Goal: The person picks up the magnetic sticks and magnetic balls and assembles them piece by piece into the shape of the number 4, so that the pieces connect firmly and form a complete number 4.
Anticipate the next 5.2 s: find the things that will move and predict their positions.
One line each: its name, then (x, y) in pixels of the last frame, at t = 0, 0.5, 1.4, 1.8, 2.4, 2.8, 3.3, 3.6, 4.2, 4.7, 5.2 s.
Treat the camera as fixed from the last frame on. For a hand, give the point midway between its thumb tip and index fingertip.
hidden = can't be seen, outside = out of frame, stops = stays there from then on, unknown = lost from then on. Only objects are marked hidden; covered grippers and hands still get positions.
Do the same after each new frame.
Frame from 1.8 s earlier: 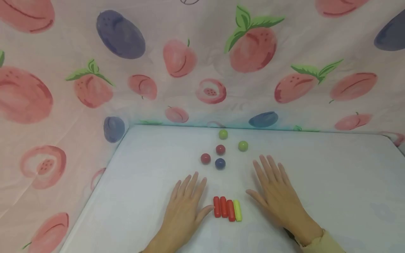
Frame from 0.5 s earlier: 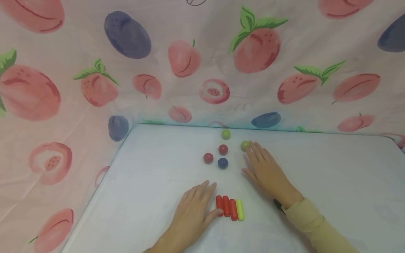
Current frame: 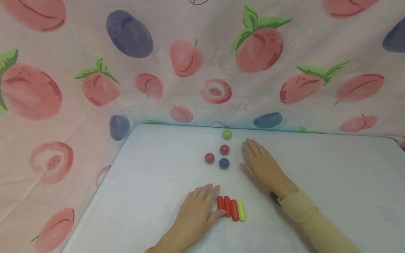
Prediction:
green magnetic ball: hidden hidden hidden (244, 151) (243, 151) (244, 151) (245, 152) (245, 155) (246, 160) (243, 165) (240, 168)
red magnetic stick: (221, 204) (221, 204) (221, 204) (220, 206) (219, 205) (217, 203) (215, 198) (215, 195) (217, 187) (220, 181) (222, 178)
left hand: (223, 200) (226, 201) (224, 208) (223, 208) (223, 207) (221, 203) (219, 198) (220, 197) (222, 188) (224, 183) (224, 179)
right hand: (243, 154) (241, 152) (244, 151) (243, 152) (243, 152) (243, 153) (243, 154) (245, 156) (243, 161) (241, 167) (238, 171)

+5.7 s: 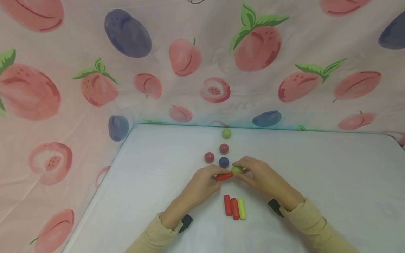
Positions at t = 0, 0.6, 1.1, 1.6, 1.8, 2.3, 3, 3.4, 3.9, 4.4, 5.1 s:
green magnetic ball: (237, 170) (238, 173) (239, 176) (241, 177) stops
blue magnetic ball: (223, 162) (223, 162) (223, 162) (223, 162) (223, 162) (224, 163) (224, 162) (224, 164) (223, 165) (220, 170) (214, 174)
left hand: (225, 178) (225, 178) (225, 178) (223, 175) (224, 170) (227, 162) (228, 160) (227, 163) (227, 165) (223, 171) (217, 175)
right hand: (234, 174) (236, 177) (237, 179) stops

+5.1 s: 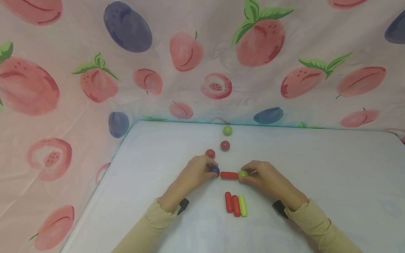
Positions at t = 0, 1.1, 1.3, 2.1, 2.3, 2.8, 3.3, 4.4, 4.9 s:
yellow-green magnetic stick: (243, 206) (243, 206) (243, 206) (243, 206) (243, 206) (243, 206) (243, 206) (242, 205) (241, 197)
right hand: (241, 176) (240, 176) (240, 177) (241, 180) (241, 184) (239, 193) (240, 203) (240, 209) (239, 199)

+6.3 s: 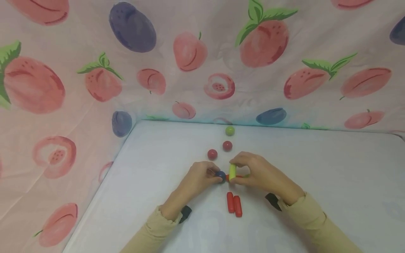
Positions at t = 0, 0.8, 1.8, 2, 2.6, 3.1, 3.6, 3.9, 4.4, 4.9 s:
yellow-green magnetic stick: (232, 171) (229, 166) (223, 163) (223, 163) (222, 164) stops
right hand: (231, 173) (228, 166) (222, 164) (222, 164) (221, 165) (222, 166) (225, 165) (227, 167) (229, 174) (233, 183)

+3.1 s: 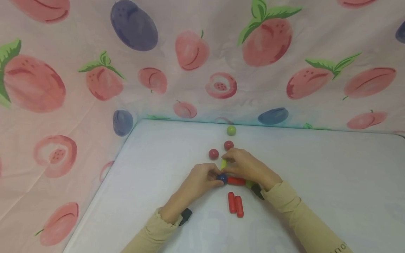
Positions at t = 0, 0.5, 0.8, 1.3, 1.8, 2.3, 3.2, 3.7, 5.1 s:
red magnetic stick: (239, 206) (239, 206) (239, 206) (239, 206) (239, 206) (239, 206) (239, 206) (239, 206) (243, 187)
right hand: (223, 166) (226, 165) (229, 167) (231, 174) (234, 183) (234, 191) (237, 207) (238, 209) (242, 189)

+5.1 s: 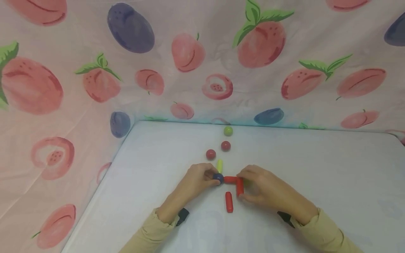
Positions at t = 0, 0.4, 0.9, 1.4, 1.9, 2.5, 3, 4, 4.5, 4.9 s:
red magnetic stick: (240, 187) (241, 179) (245, 172) stops
right hand: (239, 189) (241, 182) (243, 175) (245, 170) (247, 169) (246, 168) (245, 168) (238, 162) (232, 156) (229, 151)

